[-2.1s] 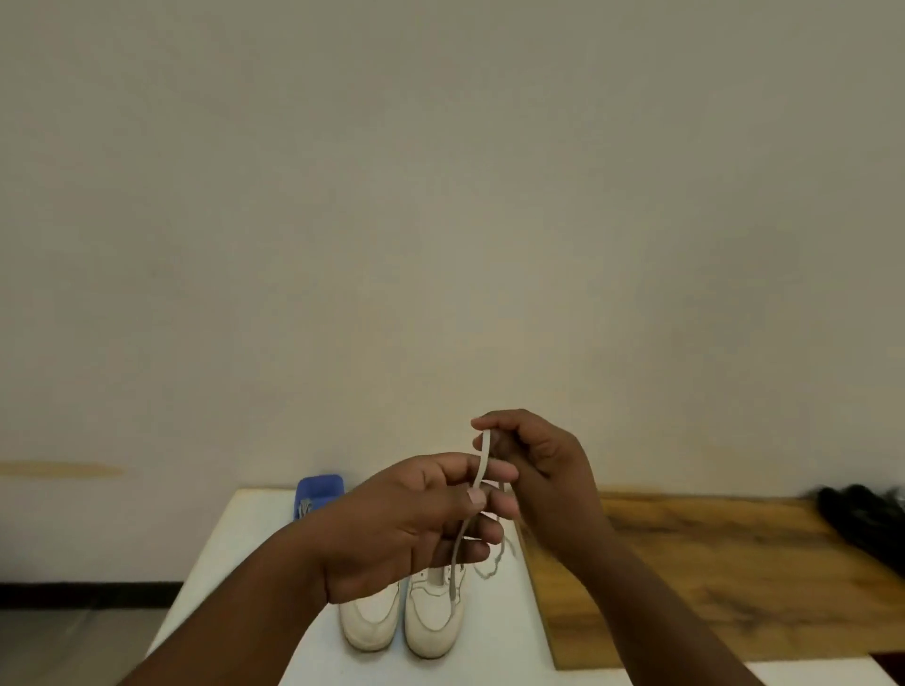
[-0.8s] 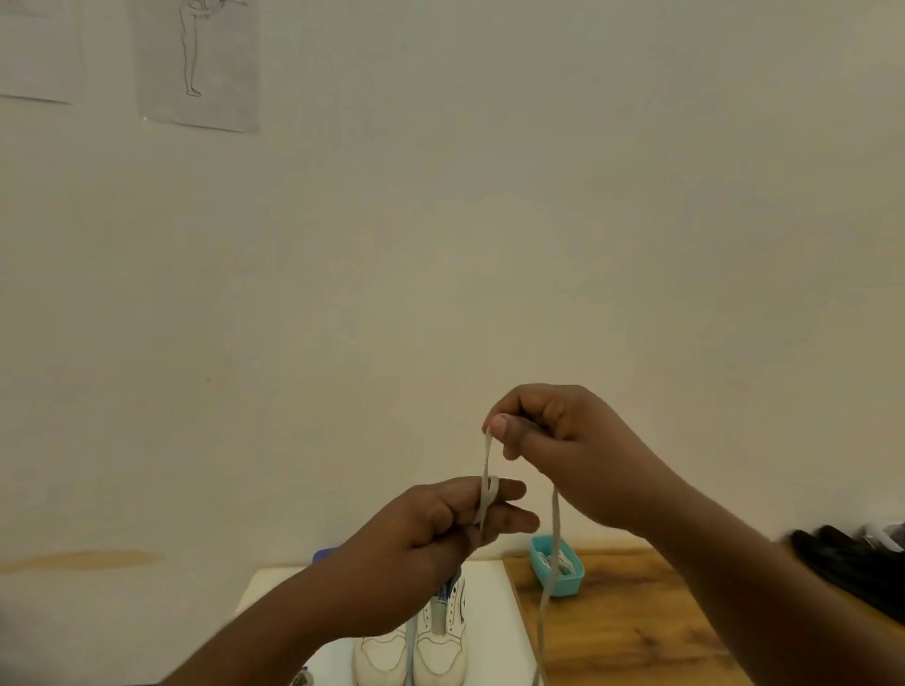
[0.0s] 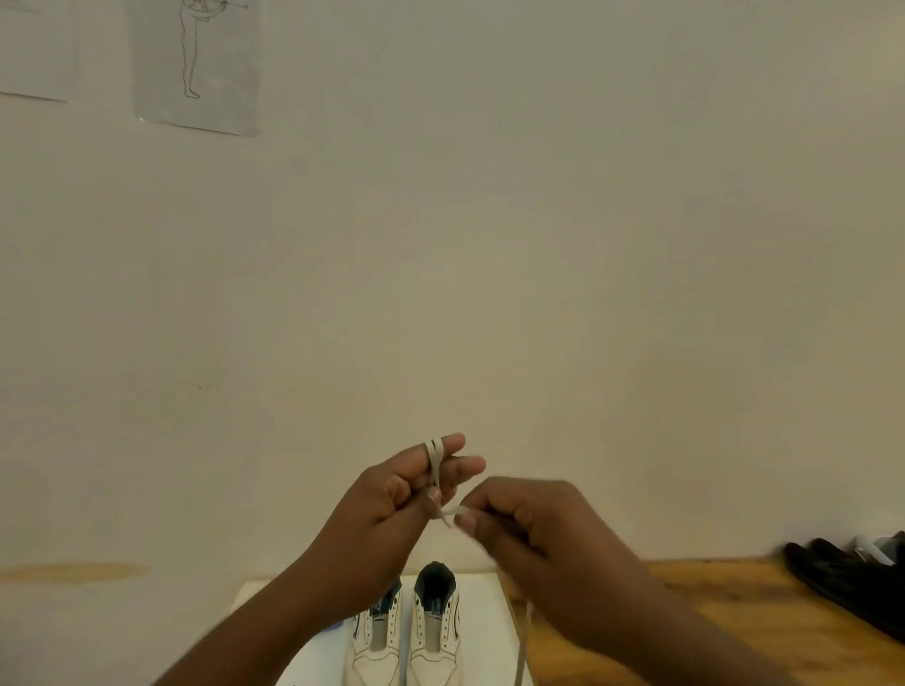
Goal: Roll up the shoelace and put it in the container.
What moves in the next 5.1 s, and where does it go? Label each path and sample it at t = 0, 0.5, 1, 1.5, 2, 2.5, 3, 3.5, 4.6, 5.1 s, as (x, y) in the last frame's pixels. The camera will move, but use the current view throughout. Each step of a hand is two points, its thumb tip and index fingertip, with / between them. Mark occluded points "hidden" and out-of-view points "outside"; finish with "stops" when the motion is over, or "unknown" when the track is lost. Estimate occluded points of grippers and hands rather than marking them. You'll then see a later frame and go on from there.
off-white shoelace: (438, 474) (477, 498) (390, 438) (472, 505) (414, 443) (446, 501) (428, 481) (436, 478) (448, 528) (465, 528)
left hand: (434, 483)/(462, 440) (472, 536)/(508, 501) (392, 447)/(420, 408) (463, 530)/(500, 504) (410, 460)/(446, 428) (446, 519)/(480, 504) (427, 492)/(454, 472) (444, 494)/(465, 473) (445, 542)/(464, 514) (440, 531)/(430, 518)
right hand: (463, 514)/(467, 540) (474, 433)/(471, 441) (423, 550)/(419, 553) (482, 432)/(474, 444) (445, 510)/(442, 533) (460, 494)/(462, 526) (460, 524)/(462, 554) (448, 572)/(450, 541) (477, 534)/(480, 540) (491, 516)/(485, 531)

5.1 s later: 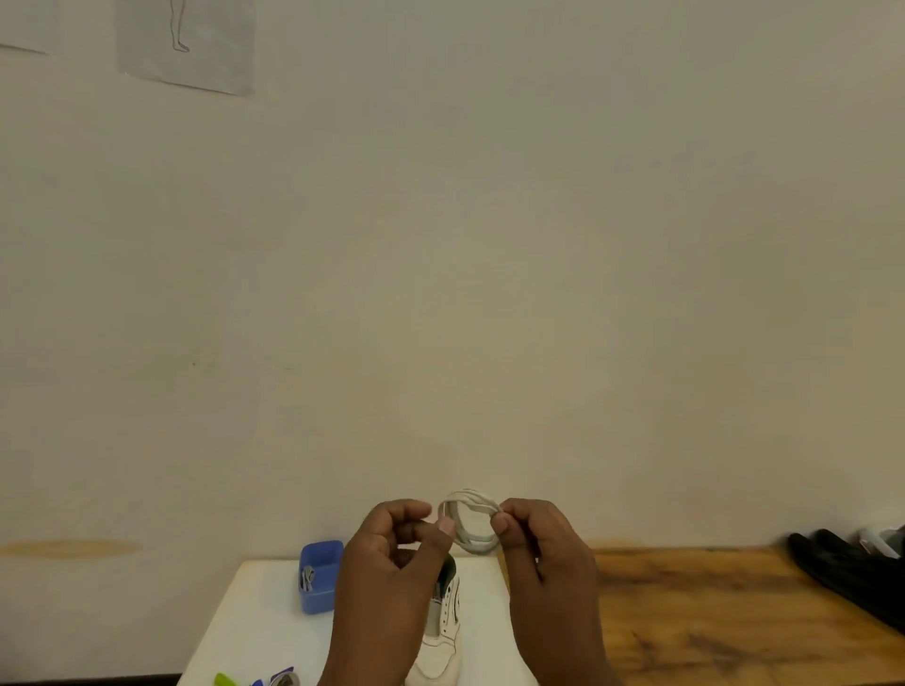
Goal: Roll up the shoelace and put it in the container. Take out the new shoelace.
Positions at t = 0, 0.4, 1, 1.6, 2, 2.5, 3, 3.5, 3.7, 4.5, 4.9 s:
off-white shoelace: (472, 521) (453, 519) (451, 514) (431, 426) (401, 578) (339, 547) (340, 559) (340, 570) stops
left hand: (446, 523)/(435, 509) (441, 512)/(459, 514) (433, 503)/(438, 477) (415, 465)/(382, 397) (379, 608)/(351, 576) (302, 522)/(329, 533) (304, 512)/(333, 557) (323, 514)/(347, 563) (334, 511)/(342, 561) (368, 523)/(372, 535) (407, 607)/(382, 581)
right hand: (501, 509)/(494, 524) (474, 519)/(462, 529) (479, 510)/(467, 520) (466, 429)/(458, 426) (417, 562)/(410, 575) (352, 528)/(350, 542) (338, 551)/(340, 559) (370, 519)/(366, 526) (386, 543)/(382, 555) (389, 586)/(396, 578) (399, 614)/(421, 590)

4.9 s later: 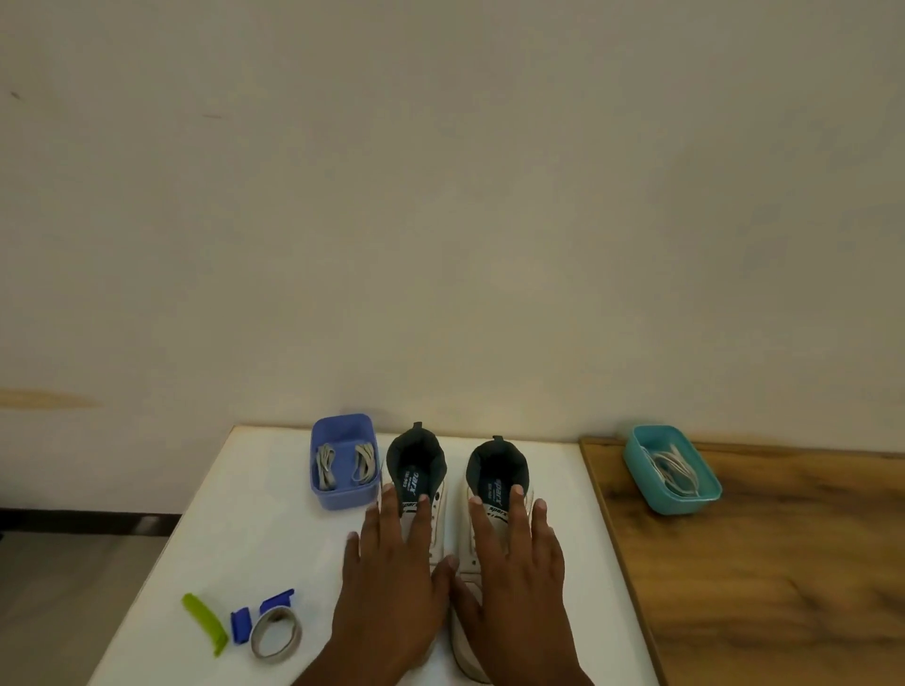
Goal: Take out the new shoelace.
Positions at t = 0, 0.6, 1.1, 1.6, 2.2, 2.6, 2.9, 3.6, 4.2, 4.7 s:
long white shoelace: (674, 470) (674, 470) (666, 467) (657, 464) (652, 455) (687, 419) (737, 296) hidden outside hidden
left hand: (456, 542)/(418, 490) (526, 480)/(482, 407) (630, 465)/(615, 422) (659, 477)/(656, 425) (648, 470)/(643, 425) (664, 438)/(640, 377) (723, 371)/(658, 295) (467, 171)/(497, 243) outside (506, 248)/(497, 324)
right hand: (444, 554)/(478, 508) (525, 493)/(559, 430) (661, 454)/(663, 425) (667, 468)/(668, 456) (669, 453)/(671, 448) (712, 377)/(709, 388) (792, 243)/(772, 257) unknown

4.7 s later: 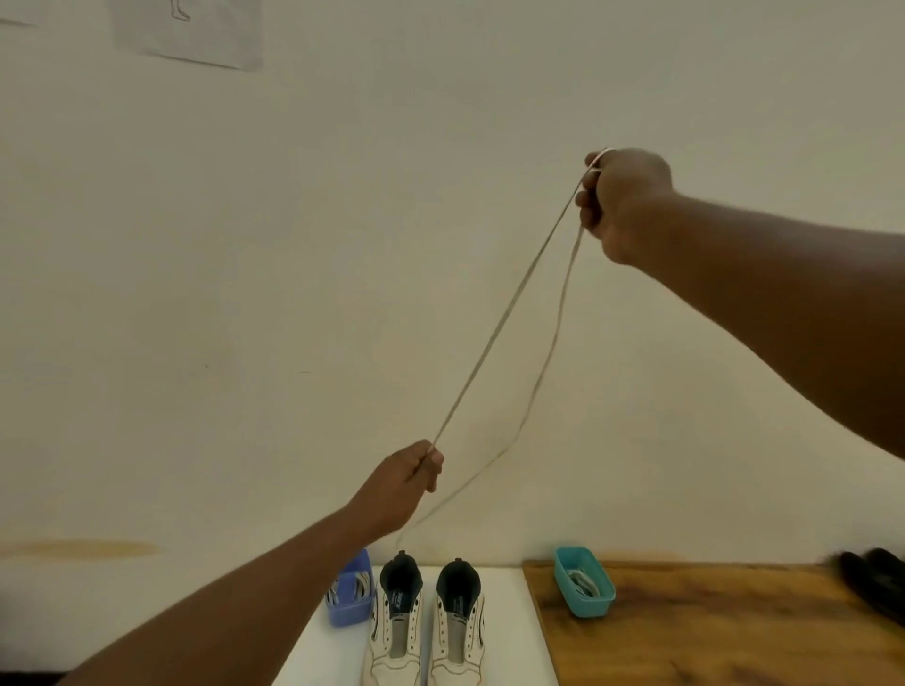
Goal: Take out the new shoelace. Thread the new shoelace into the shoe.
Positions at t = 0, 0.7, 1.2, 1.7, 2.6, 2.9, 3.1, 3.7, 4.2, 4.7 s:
long white shoelace: (544, 269) (579, 365) (564, 384) (544, 341) (546, 362) (565, 367) (570, 376) (561, 422) (489, 665) (503, 651)
left hand: (438, 452)/(437, 477) (448, 486)/(451, 475) (528, 547)/(540, 560) (512, 483)/(479, 447) (527, 522)/(536, 521) (502, 542)/(516, 561) (488, 551)/(497, 590) (423, 583)/(435, 579) (420, 646)/(420, 654) (395, 659)/(402, 671)
right hand: (612, 185)/(586, 165) (591, 189)/(569, 180) (615, 181)/(591, 172) (593, 184)/(570, 182) (593, 154)/(565, 160) (649, 165)/(617, 168) (665, 165)/(633, 172) (616, 267)/(596, 277) (509, 604)/(492, 584) (433, 659)/(420, 661)

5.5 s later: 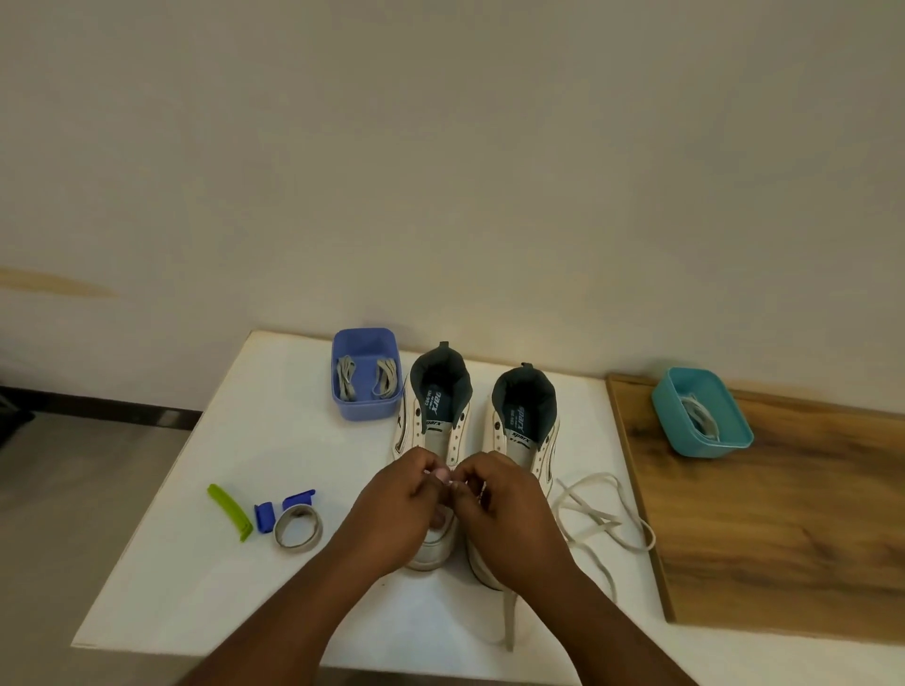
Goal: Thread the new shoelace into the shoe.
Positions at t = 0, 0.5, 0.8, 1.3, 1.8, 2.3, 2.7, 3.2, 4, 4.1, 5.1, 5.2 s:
long white shoelace: (601, 521) (598, 521) (596, 522) (595, 517) (585, 512) (588, 509) (335, 427) (593, 509) (456, 448) (477, 441) (578, 499) (579, 499)
white sneaker with dark green lining: (433, 446) (434, 447) (432, 447) (433, 447) (429, 458) (431, 458) (429, 461) (435, 457) (427, 467) stops
left hand: (440, 464)/(447, 475) (437, 467)/(439, 452) (446, 470)/(440, 453) (435, 459)/(430, 454) (340, 394)/(349, 394) (416, 476)/(394, 475) (214, 374)/(238, 393) (446, 461)/(441, 453) (424, 404)/(426, 394) (375, 401)/(380, 385) (381, 421)/(389, 402) (383, 449)/(388, 433)
right hand: (455, 483)/(449, 487) (464, 479)/(467, 479) (465, 483)/(462, 480) (448, 479)/(444, 456) (434, 484)/(450, 469) (419, 492)/(449, 471) (422, 494)/(448, 468) (433, 493)/(444, 467) (484, 439)/(465, 437) (537, 425)/(520, 414) (438, 465)/(438, 472) (441, 478)/(446, 479)

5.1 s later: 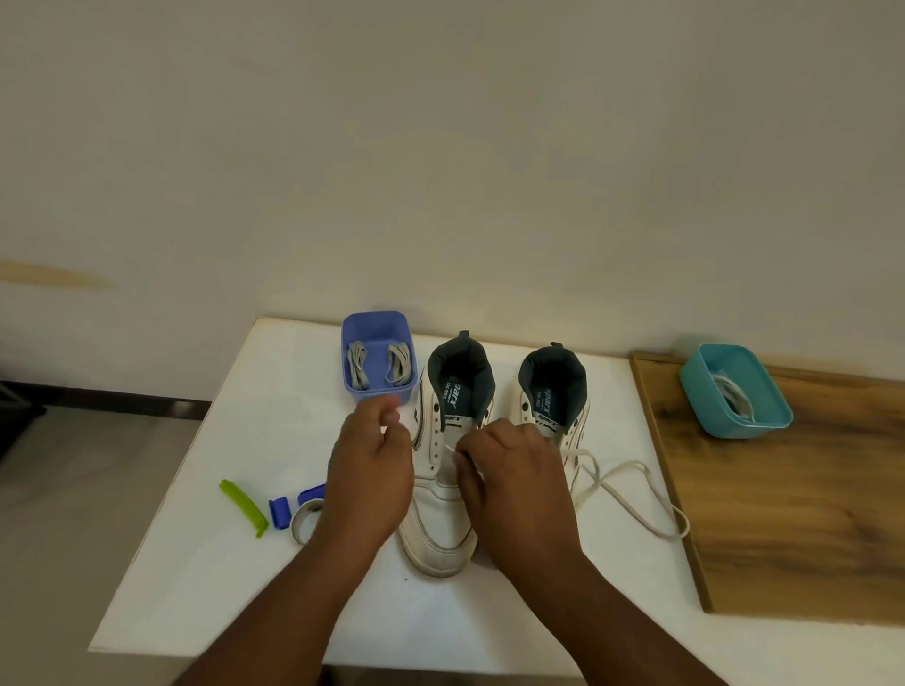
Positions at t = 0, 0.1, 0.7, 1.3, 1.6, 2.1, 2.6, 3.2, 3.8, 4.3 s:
long white shoelace: (611, 488) (611, 487) (609, 485) (602, 485) (597, 487) (611, 490) (608, 490) (613, 495) (389, 446) (664, 509)
left hand: (397, 411)/(405, 390) (399, 439)/(404, 422) (417, 476)/(424, 449) (431, 466)/(430, 453) (383, 425)/(388, 437) (418, 436)/(410, 448) (439, 477)/(414, 461) (423, 420)/(387, 448) (354, 383)/(344, 410) (390, 407)/(368, 366)
right hand: (459, 455)/(459, 462) (462, 468)/(467, 468) (447, 481)/(445, 487) (444, 474)/(436, 478) (428, 483)/(447, 451) (429, 493)/(451, 458) (429, 486)/(441, 468) (431, 486)/(437, 457) (432, 490)/(449, 455) (554, 422)/(551, 406)

